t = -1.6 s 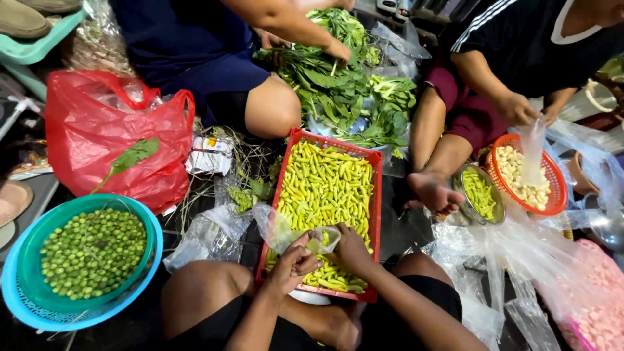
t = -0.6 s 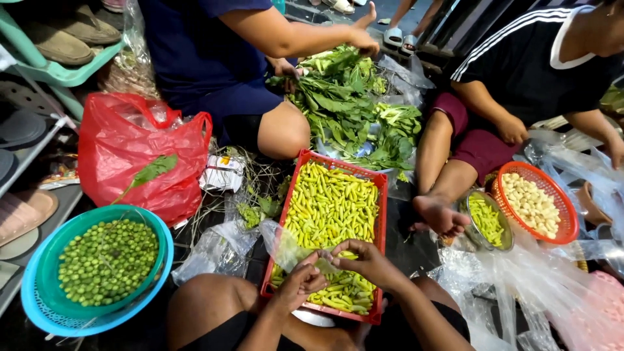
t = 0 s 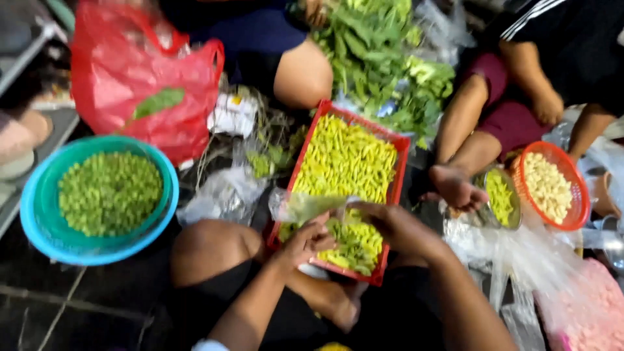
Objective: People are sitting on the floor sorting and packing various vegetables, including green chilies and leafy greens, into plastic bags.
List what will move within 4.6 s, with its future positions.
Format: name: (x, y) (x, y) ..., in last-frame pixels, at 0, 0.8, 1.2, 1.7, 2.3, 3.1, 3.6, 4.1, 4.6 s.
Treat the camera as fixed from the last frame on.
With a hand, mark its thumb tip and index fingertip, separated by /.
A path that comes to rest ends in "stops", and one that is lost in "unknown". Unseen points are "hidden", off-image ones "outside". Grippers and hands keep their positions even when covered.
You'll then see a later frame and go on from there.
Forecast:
right hand: (360, 220)/(348, 206) (321, 187)/(334, 168) (331, 222)/(330, 201) (367, 199)/(366, 184) (358, 204)/(356, 204) (368, 217)/(354, 194) (370, 164)/(371, 136) (349, 221)/(351, 194) (330, 240)/(335, 217)

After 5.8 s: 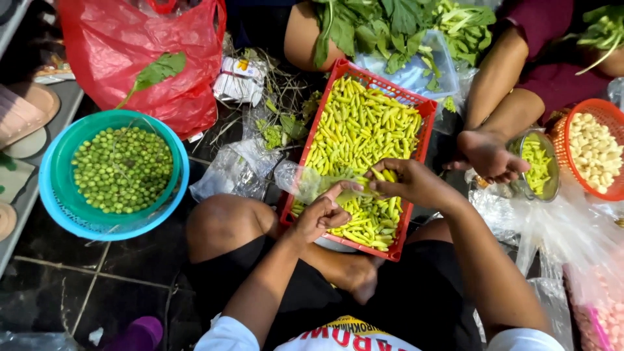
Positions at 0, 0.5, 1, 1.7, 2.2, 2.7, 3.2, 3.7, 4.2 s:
small clear plastic bag: (318, 184) (321, 184) (322, 184) (323, 186) (337, 181) (340, 179) (335, 185) (334, 187) (327, 185)
handful of green chilies: hidden hidden hidden hidden hidden hidden hidden (408, 187) (388, 192)
right hand: (370, 187)/(366, 177) (380, 196)/(368, 177) (374, 193)/(367, 170) (378, 192)/(367, 146) (404, 187)/(394, 166) (354, 224)/(361, 194) (376, 200)/(379, 184) (408, 198)/(406, 187) (383, 199)/(377, 189)

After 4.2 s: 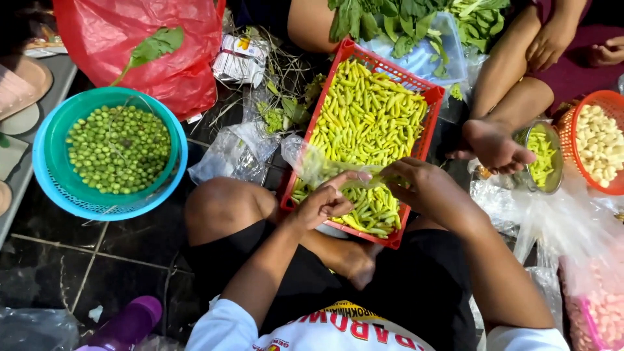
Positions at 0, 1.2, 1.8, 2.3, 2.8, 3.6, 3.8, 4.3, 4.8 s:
left hand: (340, 196)/(369, 173) (347, 187)/(364, 182) (347, 190)/(363, 177) (351, 203)/(372, 184) (351, 201)/(372, 183) (343, 196)/(364, 179) (342, 196)/(363, 181) (339, 196)/(361, 182) (334, 200)/(356, 183)
right hand: (387, 186)/(381, 175) (378, 181)/(373, 171) (377, 185)/(376, 170) (376, 190)/(375, 170) (386, 177)/(384, 166) (391, 179)/(383, 172) (450, 151)/(458, 130) (525, 129)/(568, 90) (381, 168)/(381, 141)

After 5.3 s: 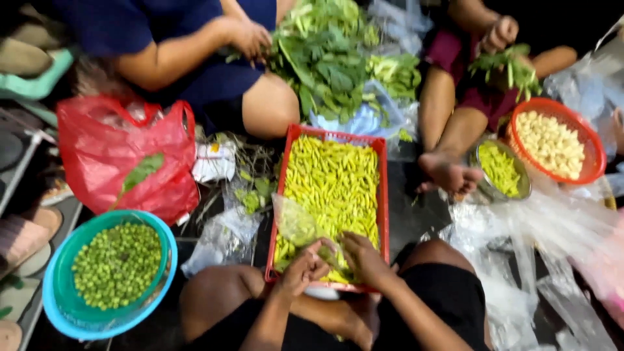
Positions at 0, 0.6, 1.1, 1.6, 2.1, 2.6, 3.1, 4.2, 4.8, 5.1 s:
small clear plastic bag: (302, 229) (304, 238) (308, 234) (314, 234) (316, 236) (310, 241) (304, 238) (306, 236) (305, 235) (318, 230)
handful of green chilies: hidden hidden hidden hidden hidden (376, 230) (344, 245) hidden hidden hidden
left hand: (319, 258)/(333, 250) (318, 251)/(333, 250) (316, 246)/(329, 247) (312, 250)/(329, 240) (301, 247)/(323, 234) (302, 253)/(324, 235) (307, 255)/(331, 237) (309, 256)/(328, 230) (299, 249)/(321, 230) (291, 248)/(314, 227)
right hand: (345, 254)/(336, 236) (336, 263)/(335, 237) (382, 236)/(378, 218) (337, 268)/(340, 235) (345, 253)/(340, 234) (363, 244)/(356, 226) (336, 257)/(333, 244) (342, 238)/(328, 227) (340, 247)/(335, 236) (338, 227)/(339, 225)

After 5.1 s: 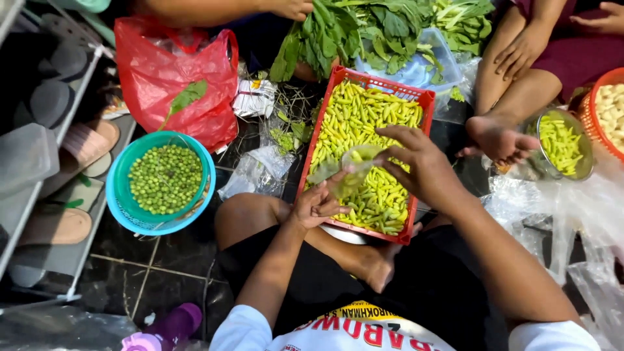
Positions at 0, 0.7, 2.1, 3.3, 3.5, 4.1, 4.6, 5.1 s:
small clear plastic bag: (353, 168) (385, 196) (410, 334) (432, 298) outside (438, 318) (412, 327) (401, 320)
left hand: (324, 183)/(349, 167) (341, 208)/(351, 175) outside (443, 335)/(439, 325) outside (438, 348)/(439, 345) (414, 338)/(421, 336) (401, 329)/(408, 330)
right hand: (376, 164)/(377, 162) (439, 204)/(438, 201) outside outside outside (484, 335)/(461, 332) (429, 319)/(416, 318) (404, 327)/(402, 313)

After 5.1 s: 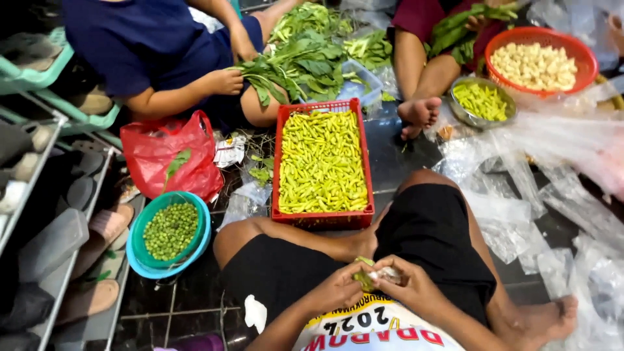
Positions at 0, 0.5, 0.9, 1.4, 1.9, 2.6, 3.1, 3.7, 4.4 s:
small clear plastic bag: (370, 274) (364, 270) (359, 284) (362, 278) (364, 284) (346, 276) (370, 286) (370, 278) (348, 251)
left hand: (369, 280)/(377, 279) (368, 287)/(380, 278) (359, 299)/(379, 294) (358, 298)/(374, 291) (361, 300)/(374, 296) (347, 287)/(354, 296) (363, 292)/(364, 307) (363, 295)/(359, 307) (355, 281)/(363, 264)
right hand: (375, 280)/(372, 270) (372, 277)/(378, 281) (371, 300)/(374, 303) (367, 287)/(379, 285) (367, 297)/(380, 300) (359, 295)/(347, 282) (371, 308)/(374, 310) (368, 307)/(371, 305) (364, 257)/(365, 255)

